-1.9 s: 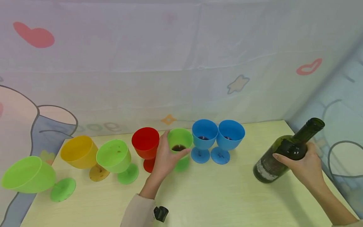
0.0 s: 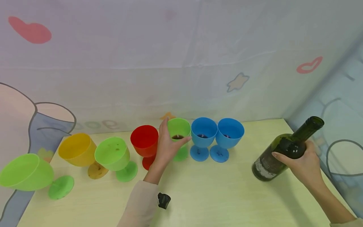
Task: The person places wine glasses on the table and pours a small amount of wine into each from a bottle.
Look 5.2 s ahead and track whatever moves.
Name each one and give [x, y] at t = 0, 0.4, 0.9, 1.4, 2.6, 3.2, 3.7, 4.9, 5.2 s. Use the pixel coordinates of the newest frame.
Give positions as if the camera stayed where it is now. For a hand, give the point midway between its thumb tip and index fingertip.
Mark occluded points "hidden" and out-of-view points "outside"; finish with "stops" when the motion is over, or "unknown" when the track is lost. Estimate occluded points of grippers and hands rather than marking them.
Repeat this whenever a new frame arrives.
red plastic goblet: [146, 145] [146, 145] [146, 145] [147, 145] [148, 145] [148, 145] [150, 145] [154, 151] [161, 156]
left hand: [178, 125] [179, 126] [167, 132] [152, 134] [148, 133] [148, 133] [148, 134] [154, 139] [161, 145]

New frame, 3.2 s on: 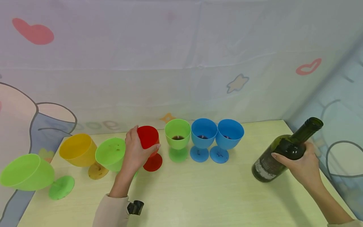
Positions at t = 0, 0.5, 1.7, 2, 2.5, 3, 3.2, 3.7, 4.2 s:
red plastic goblet: [149, 145] [150, 145] [155, 152] [161, 156] [173, 165] [179, 167] [182, 168] [185, 169] [189, 170]
dark green wine bottle: [282, 154] [282, 154] [281, 154] [280, 155] [274, 156] [266, 157] [260, 158] [258, 157] [254, 158]
left hand: [149, 134] [149, 134] [154, 140] [161, 145] [173, 154] [180, 156] [182, 157] [186, 161] [189, 163]
right hand: [280, 145] [279, 146] [278, 146] [275, 148] [268, 151] [257, 154] [253, 155] [251, 153] [250, 156]

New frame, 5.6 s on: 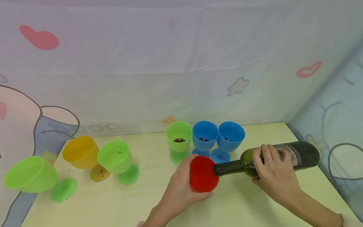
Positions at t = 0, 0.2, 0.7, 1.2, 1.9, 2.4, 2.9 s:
dark green wine bottle: [271, 160] [273, 157] [274, 153] [274, 151] stops
right hand: [250, 160] [250, 158] [250, 155] [249, 153] [250, 152] stops

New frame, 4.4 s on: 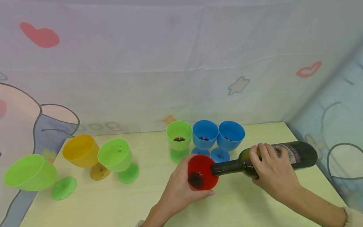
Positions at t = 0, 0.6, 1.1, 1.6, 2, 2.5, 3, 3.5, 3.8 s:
red plastic goblet: hidden [195, 174] [178, 170] [165, 161] [160, 156] [156, 149] [153, 145] [154, 142] [155, 141]
dark green wine bottle: [269, 160] [264, 166] [264, 153] [273, 154] [274, 154] [277, 154] [282, 155] stops
right hand: [248, 161] [248, 164] [258, 154] [266, 148] [268, 146] [273, 146] [279, 147] stops

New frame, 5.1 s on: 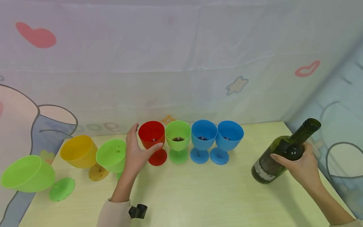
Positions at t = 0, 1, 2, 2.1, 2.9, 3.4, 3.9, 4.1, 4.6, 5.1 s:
green plastic goblet: [115, 160] [116, 160] [117, 159] [117, 159] [127, 163] [142, 166] [154, 166] [161, 165] [176, 166] [185, 171]
dark green wine bottle: [281, 154] [281, 155] [281, 155] [281, 155] [281, 155] [275, 156] [266, 158] [262, 159] [254, 160] [245, 165]
left hand: [150, 131] [114, 151] [114, 149] [114, 149] [126, 151] [143, 156] [156, 155] [162, 155] [177, 159] [186, 164]
right hand: [278, 146] [278, 146] [279, 146] [278, 146] [277, 146] [270, 148] [259, 153] [255, 155] [247, 158] [243, 162]

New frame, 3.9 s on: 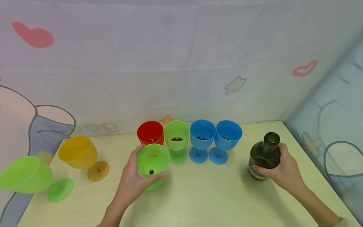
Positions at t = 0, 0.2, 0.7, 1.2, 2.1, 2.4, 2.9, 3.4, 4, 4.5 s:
green plastic goblet: [153, 166] [160, 165] [175, 166] [184, 170] [190, 175] stops
dark green wine bottle: [265, 157] [261, 158] [253, 159] [244, 164] [255, 161] [258, 159] [259, 157] [261, 155] stops
left hand: [155, 155] [161, 155] [175, 159] [184, 164] [191, 170] stops
right hand: [258, 153] [254, 155] [246, 157] [241, 162] [235, 161] [236, 162] [237, 157] [239, 154] stops

